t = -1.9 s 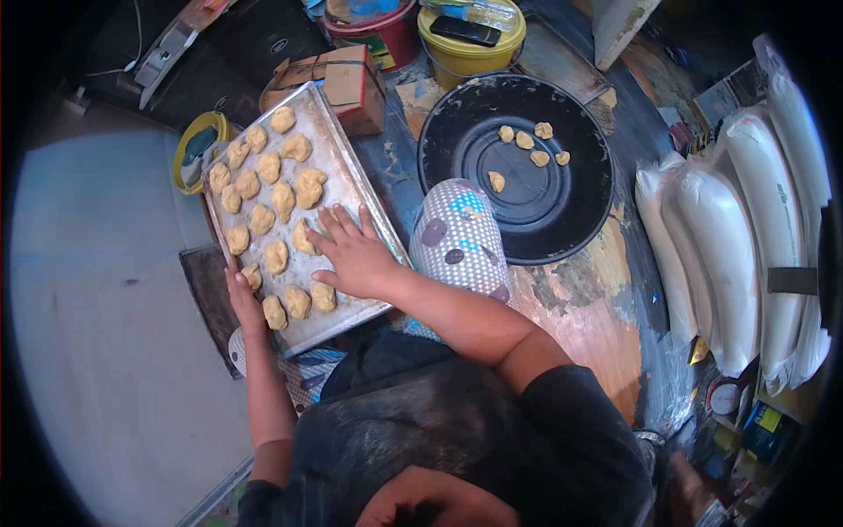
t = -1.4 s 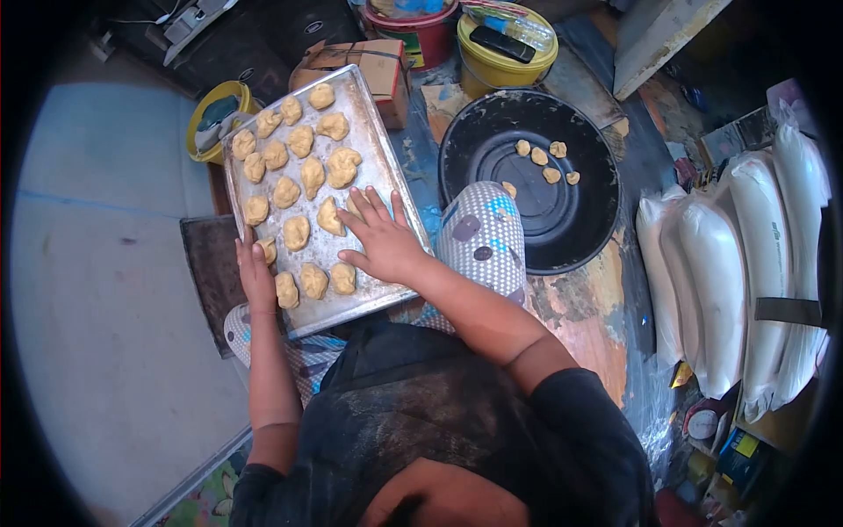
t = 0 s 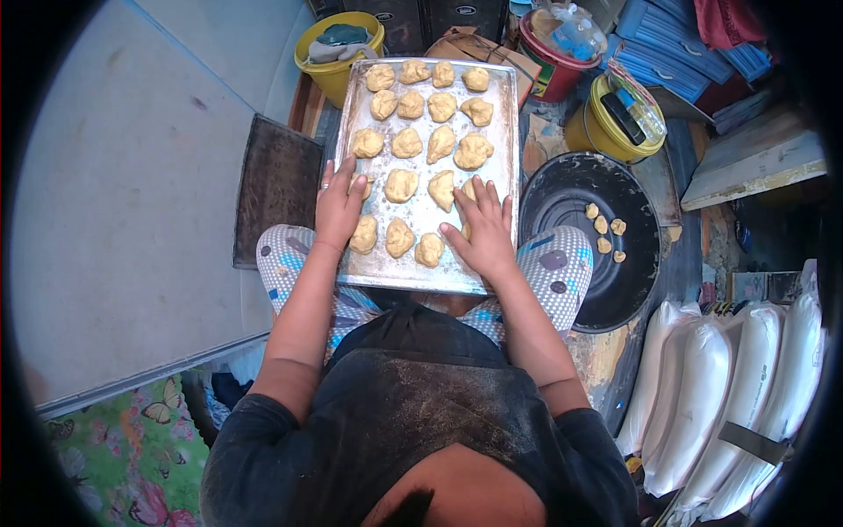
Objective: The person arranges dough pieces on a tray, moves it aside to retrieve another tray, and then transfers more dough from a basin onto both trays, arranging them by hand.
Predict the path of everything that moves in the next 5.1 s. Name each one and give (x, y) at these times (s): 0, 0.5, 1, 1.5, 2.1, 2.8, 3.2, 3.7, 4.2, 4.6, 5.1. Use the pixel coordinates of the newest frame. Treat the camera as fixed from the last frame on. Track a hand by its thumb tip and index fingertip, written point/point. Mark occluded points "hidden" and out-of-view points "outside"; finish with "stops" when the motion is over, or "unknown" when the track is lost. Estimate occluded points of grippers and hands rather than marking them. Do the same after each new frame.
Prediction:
left hand: (364, 175)/(354, 154) (382, 114)/(382, 88) (401, 105)/(407, 87) (388, 108)/(386, 86) (403, 149)/(404, 126) (401, 148)/(401, 128) (399, 146)/(399, 129) (397, 148)/(399, 130) (373, 141)/(373, 118) (391, 159)/(394, 136) (365, 185)/(363, 165)
right hand: (444, 225)/(459, 187) (466, 125)/(474, 99) (445, 112)/(448, 82) (468, 110)/(480, 87) (462, 154)/(466, 121) (459, 158)/(461, 132) (458, 158)/(462, 131) (456, 159)/(461, 131) (473, 148)/(482, 122) (481, 163)/(489, 132) (444, 199)/(445, 173)

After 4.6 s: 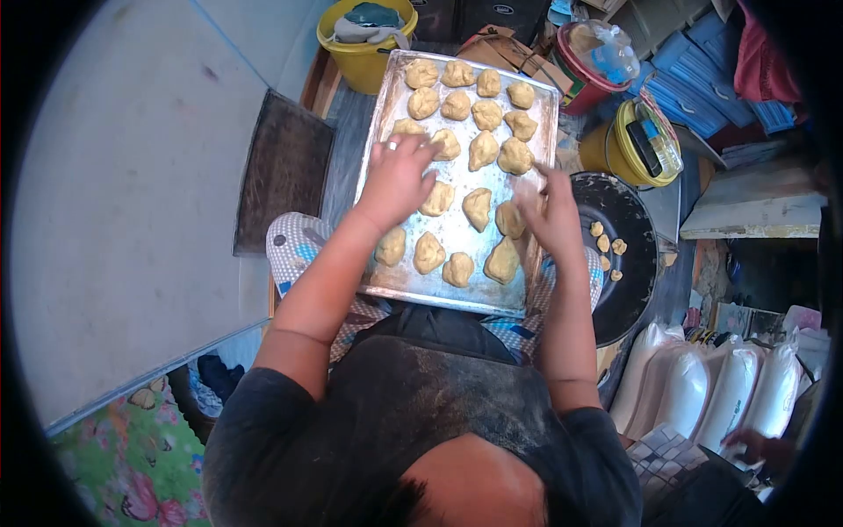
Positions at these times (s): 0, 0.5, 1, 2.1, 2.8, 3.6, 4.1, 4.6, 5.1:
dough piece: (605, 262) (605, 262) (605, 262) (605, 262) (601, 263) (630, 264) (390, 251) (397, 252) hidden
dough piece: (603, 242) (603, 242) (603, 242) (603, 242) (603, 242) (618, 272) (444, 270) (427, 261) (426, 257)
left hand: (434, 171)/(440, 147) (401, 195)/(401, 172) (409, 232)/(411, 200) (425, 248)/(433, 225) (534, 282)/(543, 252) (486, 303)/(495, 273) (388, 261)/(381, 239) (402, 251)/(402, 228) (423, 236)/(426, 207)
right hand: (525, 191)/(538, 161) (482, 221)/(486, 194) (451, 295)/(457, 251) (473, 275)/(478, 239) (604, 254)/(611, 264) (621, 267)/(625, 251) (437, 279)/(449, 250) (432, 266)/(433, 252) (465, 241)/(462, 229)

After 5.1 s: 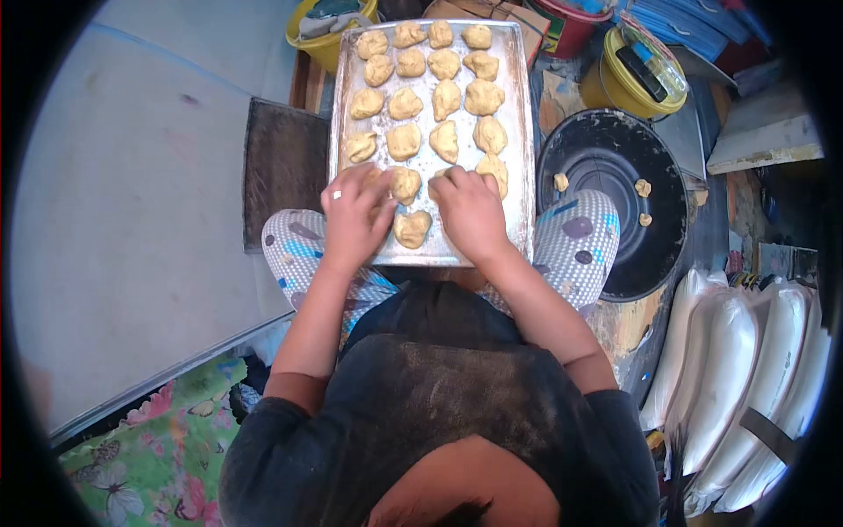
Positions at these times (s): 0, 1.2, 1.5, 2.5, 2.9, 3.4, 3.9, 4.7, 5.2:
dough piece: (561, 182) (555, 198) (636, 196) (480, 223) stops
dough piece: (483, 97) (483, 97) (483, 97) (483, 97) (483, 97) (483, 97) (458, 92) (277, 226) (277, 226)
left hand: (392, 201)/(387, 170) (392, 214)/(397, 187) (382, 202)/(378, 180) (433, 242)/(446, 223) (355, 154)/(347, 137) (366, 106)/(354, 85) (387, 95)/(384, 74) (342, 164)/(331, 148) (332, 163)/(336, 155)
right hand: (442, 199)/(436, 187) (555, 204)/(552, 187) (631, 202)/(636, 192) (480, 229)/(484, 213) (449, 146)/(452, 127) (406, 111)/(396, 92) (459, 92)/(463, 75) (517, 148)/(529, 138) (516, 152)/(526, 138)

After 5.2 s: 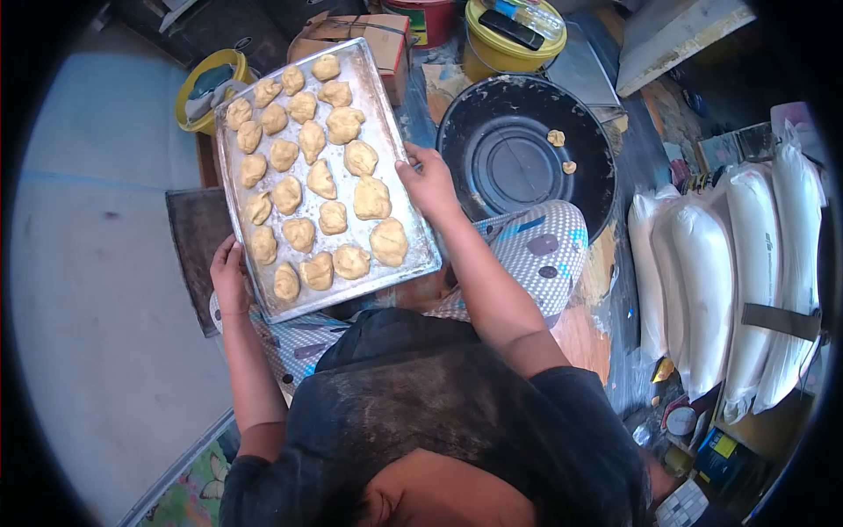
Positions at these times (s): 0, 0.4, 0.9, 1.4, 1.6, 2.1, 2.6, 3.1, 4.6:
metal baking tray with dough: (320, 178) (318, 181) (221, 326) (229, 357) (233, 341) stops
dough piece: hidden hidden (297, 194) (297, 194) (297, 194) (292, 199) (280, 204) stops
left hand: (238, 242)/(240, 232) (235, 229)/(242, 228) (183, 408)/(191, 403) (208, 430)/(214, 425) stops
right hand: (399, 162)/(407, 144) (396, 158)/(406, 140) (286, 308)/(277, 268) (285, 347)/(265, 311) (305, 261)/(290, 225) (312, 223)/(285, 199) (325, 172)/(310, 149) (346, 251)/(332, 223) (320, 138)/(310, 108)

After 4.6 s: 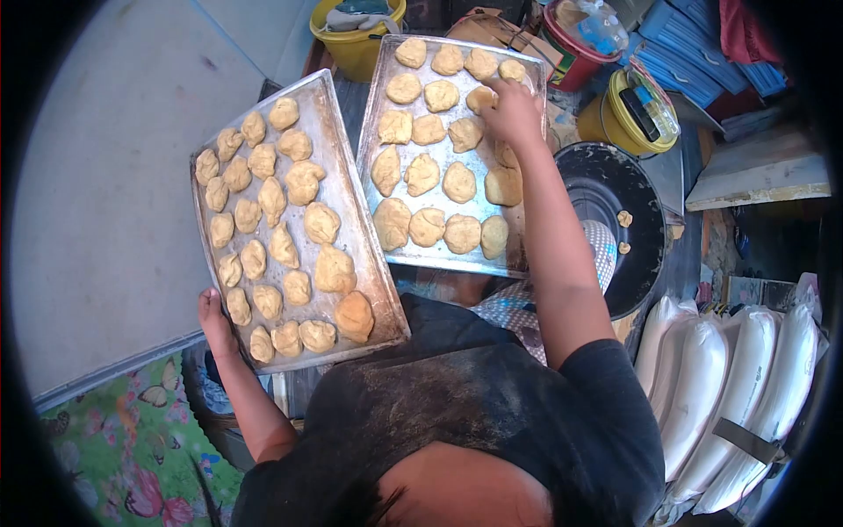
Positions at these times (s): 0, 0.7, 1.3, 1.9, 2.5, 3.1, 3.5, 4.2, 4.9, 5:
metal baking tray with dough: (288, 227) (288, 227) (289, 226) (288, 224) (288, 224) (286, 225) (276, 232) (211, 235) (249, 247) (249, 249)
dough piece: (624, 248) (624, 248) (624, 248) (624, 248) (624, 248) (624, 248) (624, 248) (620, 251) (605, 214) (605, 212)
left hand: (212, 288)/(218, 287) (213, 287)/(220, 287) (212, 287)/(219, 288) (214, 288)/(221, 287) (213, 287)/(220, 286) (214, 286)/(220, 286) (214, 287)/(218, 279) (203, 284)/(220, 283) (203, 275)/(208, 272) (203, 277)/(208, 275)
right hand: (480, 107)/(483, 82) (426, 108)/(415, 90) (425, 109)/(420, 91) (478, 94)/(478, 83) (461, 147)/(464, 121) (497, 113)/(514, 90) (570, 120)/(592, 103) (625, 245)/(633, 253) (599, 223)/(614, 216) (594, 215)/(610, 206)

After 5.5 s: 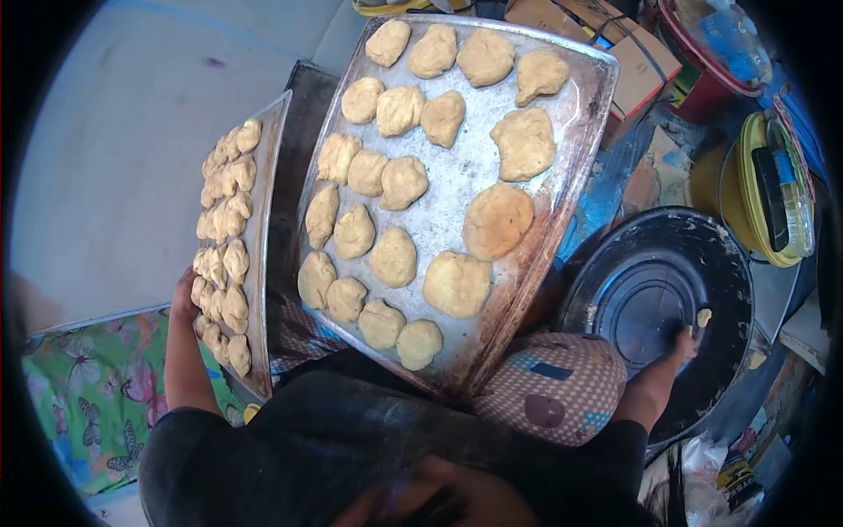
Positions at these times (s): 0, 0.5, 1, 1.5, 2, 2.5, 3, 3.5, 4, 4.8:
metal baking tray with dough: (237, 250) (239, 236) (241, 238) (258, 239) (275, 231) stops
dough piece: (676, 331) (663, 358) (662, 374) (659, 400) (500, 320) (450, 188) (462, 186) stops
dough piece: (703, 316) (703, 316) (702, 308) (682, 384) (489, 308) (543, 213) (575, 144) (594, 99) (569, 208) (491, 120)
left hand: (198, 263)/(204, 258) (195, 262)/(207, 252) (199, 264)/(214, 255) (196, 258)/(203, 257) (204, 252)/(211, 252) stops
right hand: (686, 322)/(694, 332) (682, 353)/(679, 348) (687, 300)/(695, 299) (678, 383)/(695, 367) (485, 315)/(543, 264) (453, 193)/(473, 174) (438, 116)/(453, 82) (576, 58)/(595, 42) (565, 212)/(606, 176) (479, 126)/(502, 97)

